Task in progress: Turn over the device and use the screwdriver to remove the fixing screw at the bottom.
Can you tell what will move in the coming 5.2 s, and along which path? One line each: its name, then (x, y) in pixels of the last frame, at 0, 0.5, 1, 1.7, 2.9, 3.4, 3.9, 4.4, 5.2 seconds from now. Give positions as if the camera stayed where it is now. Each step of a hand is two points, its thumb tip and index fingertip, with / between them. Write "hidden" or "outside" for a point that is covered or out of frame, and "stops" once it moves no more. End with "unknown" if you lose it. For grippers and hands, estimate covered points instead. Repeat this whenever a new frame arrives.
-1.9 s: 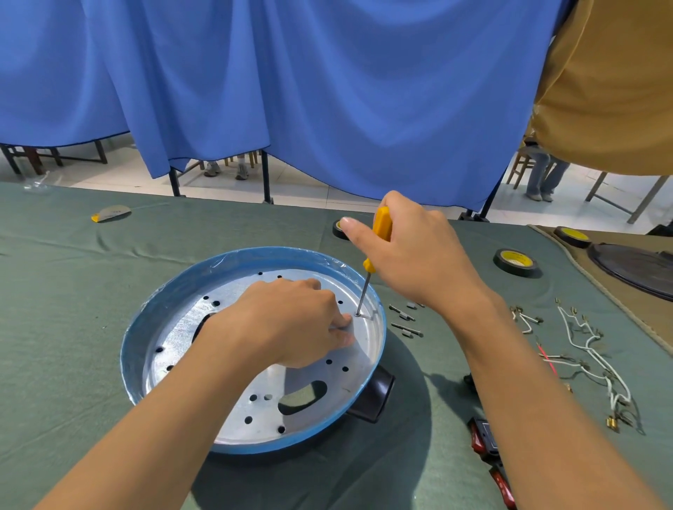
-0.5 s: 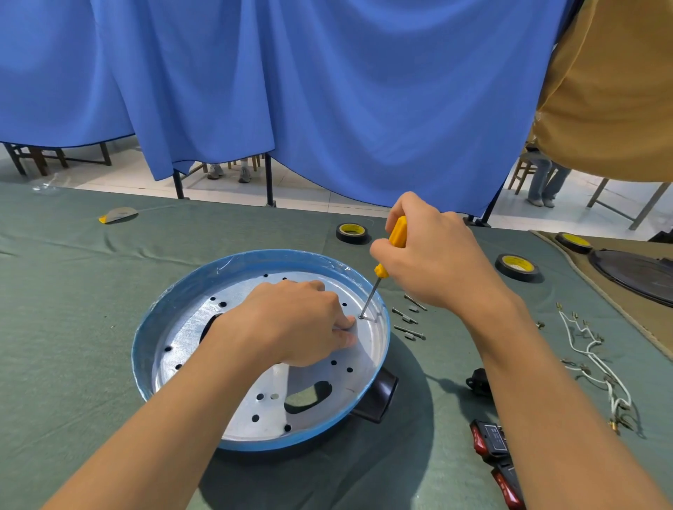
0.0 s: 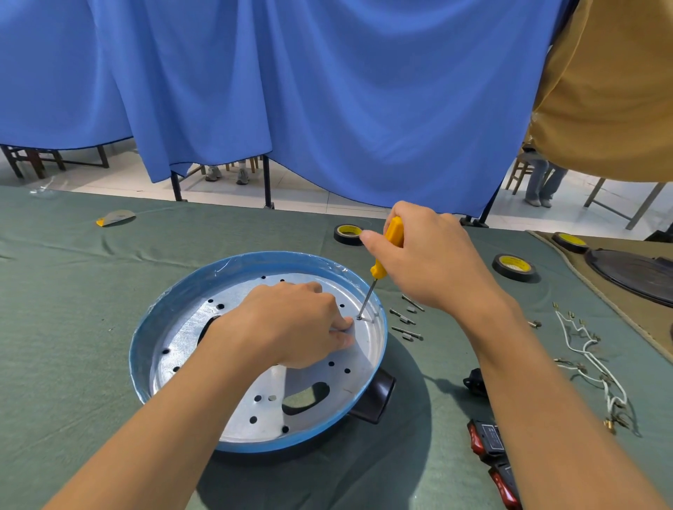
right hand: (362, 228)/(388, 243) (353, 239)/(385, 244) (371, 240)/(385, 240) (376, 231)/(390, 244) (370, 234)/(389, 249) (375, 235)/(391, 238) (363, 228)/(391, 238) (374, 249)/(387, 238) (367, 248)/(382, 229)

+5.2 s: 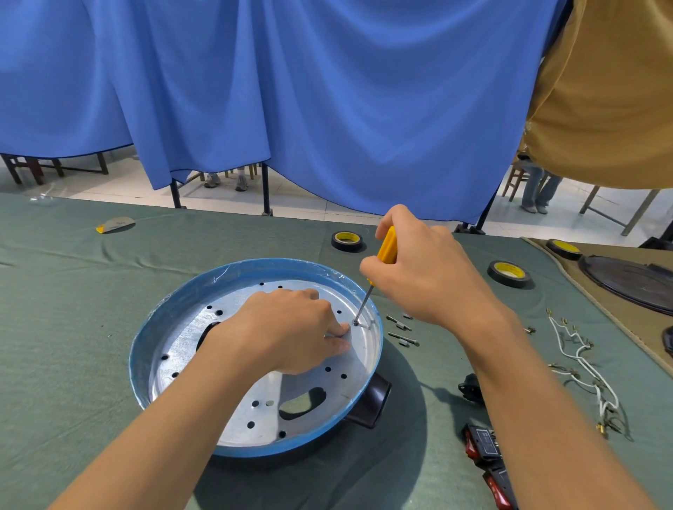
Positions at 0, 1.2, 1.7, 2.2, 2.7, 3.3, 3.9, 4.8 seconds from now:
left hand: (354, 334)/(350, 324) (355, 331)/(352, 322) (353, 331)/(351, 323) (353, 329)/(350, 320) (354, 328)/(349, 320) (354, 326)/(348, 319) (354, 328)/(343, 323) (351, 311)/(355, 289)
right hand: (363, 256)/(377, 237) (357, 245)/(374, 242) (363, 239)/(383, 242) (365, 234)/(385, 256) (371, 245)/(381, 248) (372, 243)/(385, 246) (366, 254)/(379, 240) (365, 240)/(385, 240)

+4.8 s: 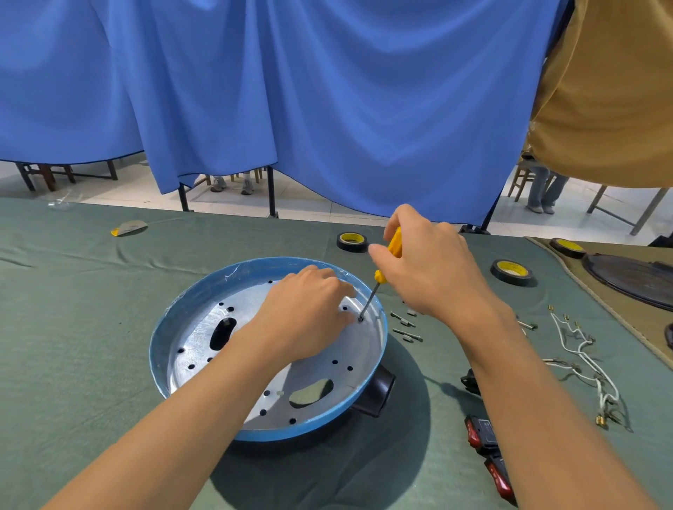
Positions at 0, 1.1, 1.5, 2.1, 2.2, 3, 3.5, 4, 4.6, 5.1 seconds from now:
yellow-handled screwdriver: (382, 273) (367, 269) (372, 269) (374, 269) (372, 269) (461, 254) (475, 249) (504, 255) (435, 302) (410, 329)
long metal screw: (361, 319) (361, 319) (361, 319) (361, 319) (361, 319) (361, 317) (361, 316) (376, 290) hidden hidden
left hand: (356, 307)/(360, 286) (348, 309)/(352, 299) (354, 308)/(364, 299) (355, 314)/(368, 304) (360, 315)/(369, 306) (351, 300)/(352, 303) (361, 299)/(362, 286) (381, 259)/(377, 260) (394, 284)/(376, 262) (410, 353)/(371, 349)
right hand: (369, 238)/(388, 239) (354, 248)/(363, 244) (351, 237)/(379, 245) (349, 239)/(383, 247) (362, 240)/(375, 241) (450, 242)/(465, 247) (464, 233)/(480, 247) (478, 227)/(477, 229) (418, 333)/(413, 322) (398, 351)/(399, 344)

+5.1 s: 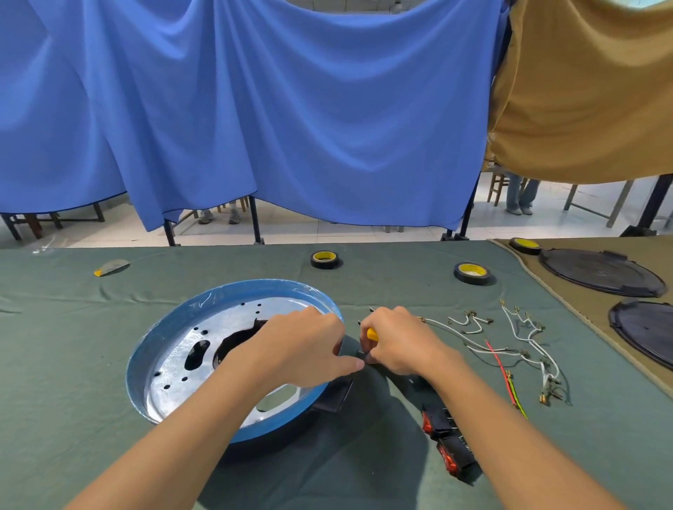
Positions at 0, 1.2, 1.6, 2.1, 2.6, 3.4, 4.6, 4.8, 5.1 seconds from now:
yellow-handled screwdriver: (372, 334) (403, 304) (436, 305) (434, 311) (418, 326) (331, 333) (425, 300) (435, 340) (433, 349)
round blue metal plate with holes: (236, 358) (343, 233) (389, 264) (389, 273) stops
black plastic ring base: (328, 400) (328, 400) (242, 378) (242, 378) (239, 373) (224, 367) (246, 369) stops
left hand: (366, 354)/(328, 354) (344, 294)/(342, 293) (341, 302)/(325, 301) (345, 304)/(322, 315) (342, 349)/(322, 347) (323, 327)/(295, 334) (337, 338)/(318, 344) stops
right hand: (364, 356)/(362, 349) (386, 284)/(380, 276) (431, 291)/(429, 280) (429, 295)/(424, 287) (389, 296)/(389, 295) (324, 348)/(334, 341) (428, 311)/(431, 310) (418, 363)/(420, 347) (412, 365)/(425, 359)

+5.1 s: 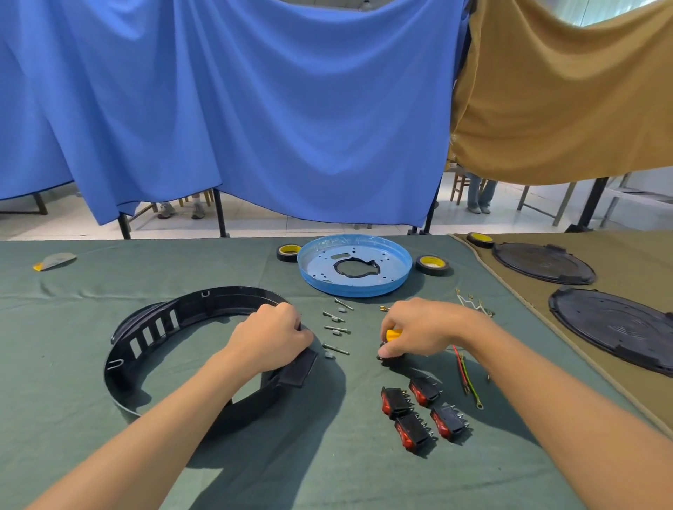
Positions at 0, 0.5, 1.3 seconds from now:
yellow-handled screwdriver: (393, 335) (389, 304) (377, 319)
black plastic ring base: (209, 360) (209, 360) (222, 341)
left hand: (301, 328)/(285, 337) (300, 327)/(285, 336) (325, 322)/(291, 335)
right hand: (374, 352)/(386, 346) (401, 317)/(398, 313) (368, 318)/(376, 318)

